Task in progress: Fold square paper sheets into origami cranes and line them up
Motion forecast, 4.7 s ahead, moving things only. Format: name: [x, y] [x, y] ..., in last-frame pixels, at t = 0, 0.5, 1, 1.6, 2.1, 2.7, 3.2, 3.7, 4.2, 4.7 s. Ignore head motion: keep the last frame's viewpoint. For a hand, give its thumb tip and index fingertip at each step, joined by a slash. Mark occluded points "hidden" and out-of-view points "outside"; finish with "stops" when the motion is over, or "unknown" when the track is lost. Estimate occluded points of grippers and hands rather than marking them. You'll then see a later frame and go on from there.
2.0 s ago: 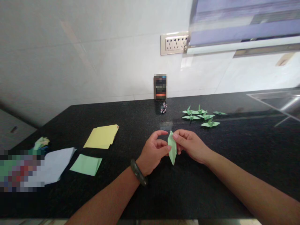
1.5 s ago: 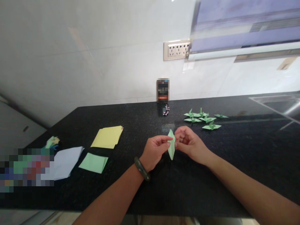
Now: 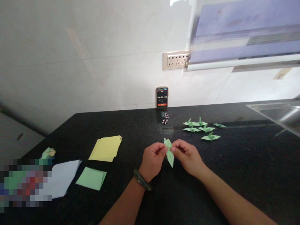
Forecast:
light green origami crane: [169, 153] [169, 151] [171, 155] [170, 156] [169, 153] [170, 144] [168, 144] [169, 144] [167, 144] [167, 149]
left hand: [168, 148]/[168, 151] [169, 149]/[166, 146] [171, 150]/[171, 149] [170, 147]/[171, 154] [169, 146]/[169, 151] [174, 151]/[175, 148] [169, 146]/[171, 150] [169, 146]/[172, 149] [170, 147]/[171, 151] [165, 144]/[167, 148]
right hand: [170, 148]/[171, 151] [171, 149]/[174, 154] [171, 151]/[174, 155] [169, 154]/[174, 159] [169, 153]/[170, 154] [176, 150]/[173, 150] [174, 151]/[171, 150] [176, 147]/[174, 151] [174, 152]/[169, 151] [172, 161]/[169, 147]

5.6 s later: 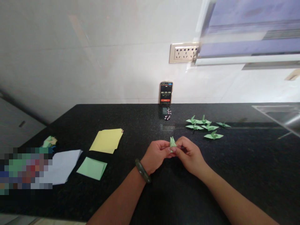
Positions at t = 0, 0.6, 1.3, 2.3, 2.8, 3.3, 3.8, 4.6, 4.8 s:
left hand: [177, 147]/[178, 149] [177, 147]/[177, 150] [173, 145]/[174, 146] [167, 138]/[170, 148] [173, 143]/[171, 142] [172, 143]/[171, 142] [172, 145]/[171, 146] [171, 143]/[174, 146] [171, 143]/[173, 144]
right hand: [173, 148]/[176, 152] [173, 145]/[177, 147] [173, 146]/[172, 148] [171, 149]/[174, 157] [175, 145]/[170, 148] [174, 146]/[170, 147] [175, 146]/[175, 148] [174, 146]/[174, 145] [174, 145]/[172, 145]

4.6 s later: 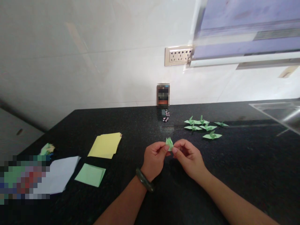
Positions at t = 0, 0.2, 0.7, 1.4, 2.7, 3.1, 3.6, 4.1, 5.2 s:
light green origami crane: [169, 144] [169, 144] [169, 143] [167, 145] [172, 151] [175, 149] [172, 143] [170, 142] [172, 145]
left hand: [169, 146]/[173, 149] [169, 145]/[172, 146] [170, 146]/[173, 146] [171, 147]/[170, 151] [176, 152]/[174, 157] [176, 151]/[176, 158] [173, 149]/[168, 143] [172, 149]/[168, 143] [173, 149]/[173, 146]
right hand: [172, 149]/[172, 148] [172, 148]/[171, 147] [174, 149]/[171, 150] [171, 149]/[170, 151] [171, 149]/[172, 152] [175, 143]/[175, 148] [173, 146]/[175, 146] [172, 147]/[174, 144] [175, 148]/[175, 150]

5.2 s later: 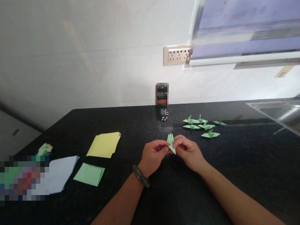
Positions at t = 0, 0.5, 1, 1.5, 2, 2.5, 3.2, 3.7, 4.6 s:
right hand: [174, 146]/[173, 149] [175, 147]/[171, 150] [174, 143]/[173, 143] [171, 146]/[171, 148] [171, 146]/[171, 149] [169, 147]/[170, 150] [173, 143]/[174, 146] [172, 144]/[173, 142] [171, 146]/[172, 147]

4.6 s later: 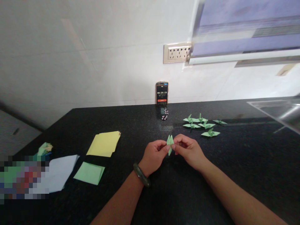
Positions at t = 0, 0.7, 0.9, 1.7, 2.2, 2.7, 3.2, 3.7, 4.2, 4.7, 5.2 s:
left hand: [171, 146]/[173, 149] [171, 147]/[173, 146] [169, 144]/[171, 148] [169, 145]/[170, 149] [169, 145]/[170, 148] [169, 142]/[171, 146] [169, 142]/[171, 142] [169, 142]/[171, 143] [169, 145]/[168, 138] [170, 144]/[169, 145] [167, 141]/[166, 147]
right hand: [171, 145]/[172, 146] [175, 148]/[169, 150] [175, 148]/[169, 150] [170, 146]/[171, 151] [171, 144]/[172, 149] [173, 140]/[173, 147] [171, 144]/[169, 145] [171, 145]/[167, 145] [169, 148]/[167, 140] [170, 145]/[173, 147] [171, 142]/[173, 146]

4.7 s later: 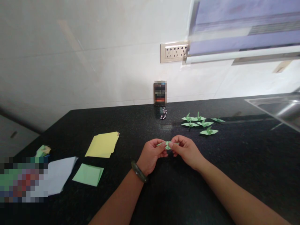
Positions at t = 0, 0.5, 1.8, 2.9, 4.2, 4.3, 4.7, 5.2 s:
light green origami crane: [167, 146] [167, 145] [167, 143] [168, 144] [168, 153] [167, 153] [168, 148] [167, 147]
left hand: [168, 143]/[167, 145] [165, 140]/[164, 147] [167, 144]/[167, 141] [167, 144]/[167, 143] [174, 148]/[170, 148] [174, 149]/[171, 148] [172, 146]/[173, 147] [170, 144]/[171, 145]
right hand: [168, 144]/[172, 146] [169, 141]/[171, 146] [170, 144]/[169, 142] [171, 144]/[171, 143] [174, 148]/[169, 148] stops

